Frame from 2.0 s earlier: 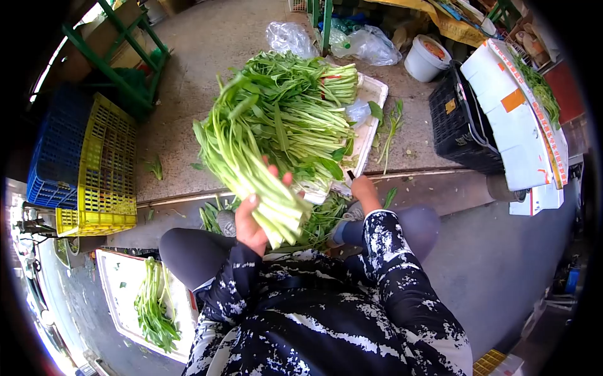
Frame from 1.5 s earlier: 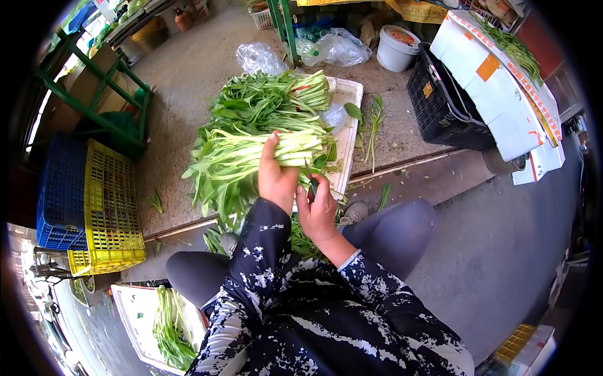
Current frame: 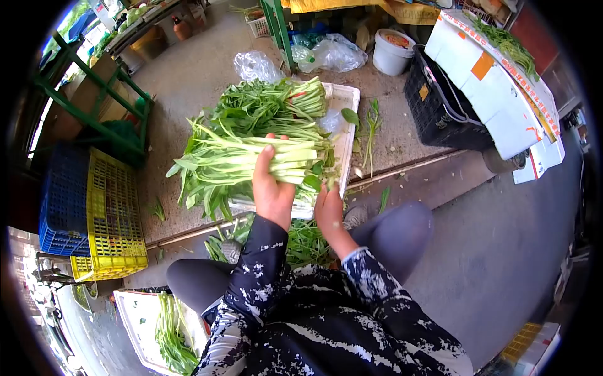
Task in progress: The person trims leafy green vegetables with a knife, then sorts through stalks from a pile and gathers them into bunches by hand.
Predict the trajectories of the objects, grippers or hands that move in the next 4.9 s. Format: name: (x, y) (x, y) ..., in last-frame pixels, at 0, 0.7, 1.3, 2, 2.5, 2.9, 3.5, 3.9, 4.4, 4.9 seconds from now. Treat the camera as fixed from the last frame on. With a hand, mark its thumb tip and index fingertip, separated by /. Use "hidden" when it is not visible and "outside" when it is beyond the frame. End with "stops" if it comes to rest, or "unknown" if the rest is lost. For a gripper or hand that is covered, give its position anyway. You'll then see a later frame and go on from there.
thick bunch of trimmed water spinach: (247, 164) (247, 171) (205, 169) (101, 285) (174, 345) (175, 333) stops
small green-handled knife: hidden (310, 187) (326, 170) hidden hidden hidden hidden (328, 179) stops
left hand: (270, 147)/(271, 135) (261, 164)/(260, 147) (236, 192)/(232, 155) (155, 256)/(142, 242) (178, 319)/(183, 314) (184, 313)/(188, 308) (166, 262)/(164, 256) (242, 239)/(242, 235) (260, 225)/(263, 220) (254, 241)/(253, 240)
right hand: (322, 189)/(326, 183) (307, 191)/(310, 183) (321, 169)/(336, 168) (157, 269)/(129, 236) (174, 306)/(159, 308) (176, 300)/(161, 298) (288, 181)/(292, 179) (267, 177)/(273, 177) (282, 196)/(286, 199) (294, 169)/(297, 154)

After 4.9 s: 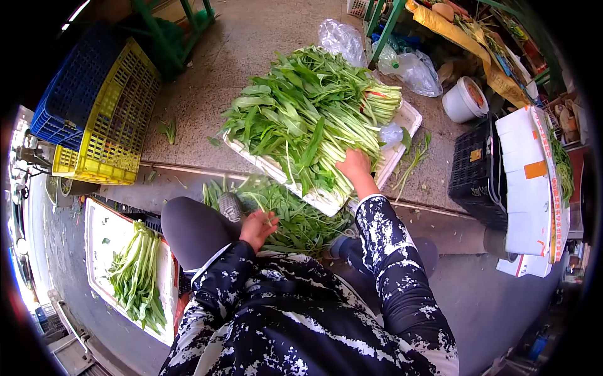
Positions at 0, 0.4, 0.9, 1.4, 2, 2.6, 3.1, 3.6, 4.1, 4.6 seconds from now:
loose bunch of water spinach stalks: hidden hidden (318, 162) (302, 166) (301, 186) (289, 193) (292, 200) (273, 220) (193, 175) (196, 164)
left hand: (267, 213)/(265, 212) (270, 215)/(268, 211) (280, 217)/(273, 213) (307, 180)/(305, 177) (303, 195)/(294, 182) (292, 199)/(291, 198) (295, 213)/(292, 206) (272, 239)/(279, 229) (203, 188)/(200, 179) (215, 184)/(212, 177)
right hand: (340, 163)/(350, 149) (335, 163)/(347, 151) (335, 180)/(342, 180) (314, 201)/(315, 199) (311, 199)/(309, 202) (304, 244)/(305, 246) (299, 202)/(293, 189) (310, 192)/(321, 189) (300, 147)/(308, 115) (315, 129)/(320, 111)

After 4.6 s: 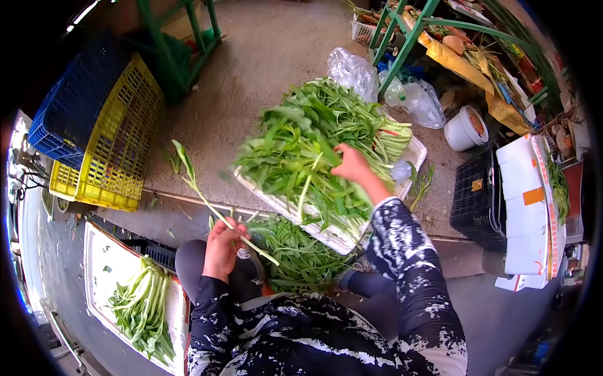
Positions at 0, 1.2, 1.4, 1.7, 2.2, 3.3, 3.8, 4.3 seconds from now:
loose bunch of water spinach stalks: (215, 209) (257, 214) (286, 220) (296, 213) (300, 215) (258, 212) (259, 217) (275, 221)
left hand: (237, 231)/(234, 224) (276, 229)/(272, 223) (295, 223)/(299, 221) (301, 231)/(303, 221) (300, 246)/(306, 233) (270, 231)/(267, 225) (269, 226)/(271, 219) (297, 240)/(290, 233)
right hand: (334, 171)/(337, 152) (345, 215)/(347, 206) (321, 243)/(322, 233) (314, 260)/(315, 252) (347, 189)/(350, 179) (315, 260)/(325, 264) (358, 164)/(356, 157) (300, 230)/(302, 226)

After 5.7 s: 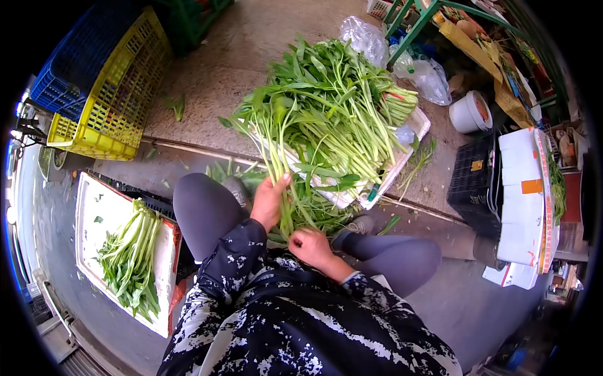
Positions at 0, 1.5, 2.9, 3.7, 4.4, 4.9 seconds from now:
loose bunch of water spinach stalks: (277, 160) (269, 167) (295, 163) (299, 166) (265, 162) (252, 154)
left hand: (286, 174)/(290, 175) (270, 181)/(278, 180) (314, 182)/(315, 178) (316, 196)/(312, 192) (281, 181)/(278, 179) (273, 167)/(274, 163)
right hand: (292, 243)/(296, 243) (339, 144)/(351, 139) (333, 193)/(330, 189) (324, 171)/(326, 165) (352, 176)/(355, 179) (360, 146)/(362, 138)

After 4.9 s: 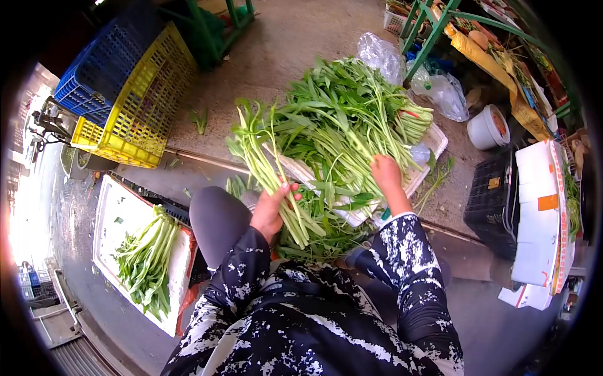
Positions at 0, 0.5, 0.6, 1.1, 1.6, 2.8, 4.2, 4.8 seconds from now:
loose bunch of water spinach stalks: (267, 171) (292, 185) (286, 188) (294, 190) (230, 160) (287, 177) (302, 189) (308, 195)
left hand: (285, 184)/(287, 180) (313, 198)/(309, 195) (311, 200)/(303, 200) (315, 214)/(312, 207) (268, 172)/(256, 158) (312, 205)/(309, 198) (327, 222)/(327, 213) (324, 228)/(324, 219)
right hand: (373, 165)/(376, 157) (324, 228)/(331, 218) (335, 221)/(342, 215) (321, 211)/(316, 209) (383, 172)/(392, 167) (326, 237)/(330, 236) (333, 223)/(329, 216) (347, 197)/(347, 198)

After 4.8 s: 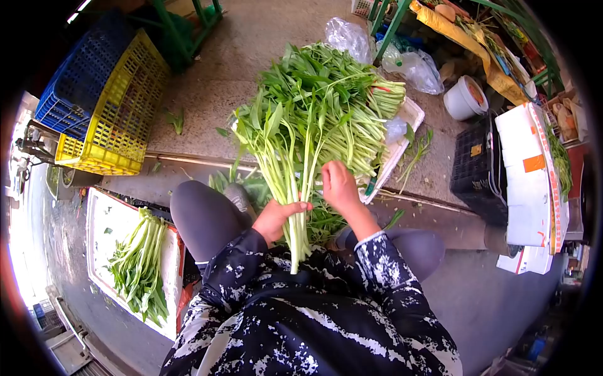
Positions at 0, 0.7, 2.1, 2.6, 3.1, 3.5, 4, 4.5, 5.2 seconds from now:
loose bunch of water spinach stalks: (285, 174) (249, 172) (272, 159) (267, 162) (263, 163) (265, 162) (231, 155) (247, 165) (253, 167)
thin single water spinach stalk: hidden hidden hidden (315, 110) (416, 110) (408, 148) stops
left hand: (305, 205)/(305, 196) (274, 182)/(272, 177) (296, 187)/(293, 179) (286, 185)/(287, 180) (284, 178)/(285, 174) (289, 182)/(292, 177) (261, 171)/(259, 165) (271, 175)/(269, 171) (276, 175)/(275, 174)
right hand: (325, 172)/(325, 173) (326, 166)/(329, 164) (319, 253)/(327, 256) (333, 111)/(333, 110) (407, 123)/(409, 123) (320, 156)/(317, 153) (337, 161)/(336, 158) (324, 151)/(331, 157) (329, 163)/(336, 160)

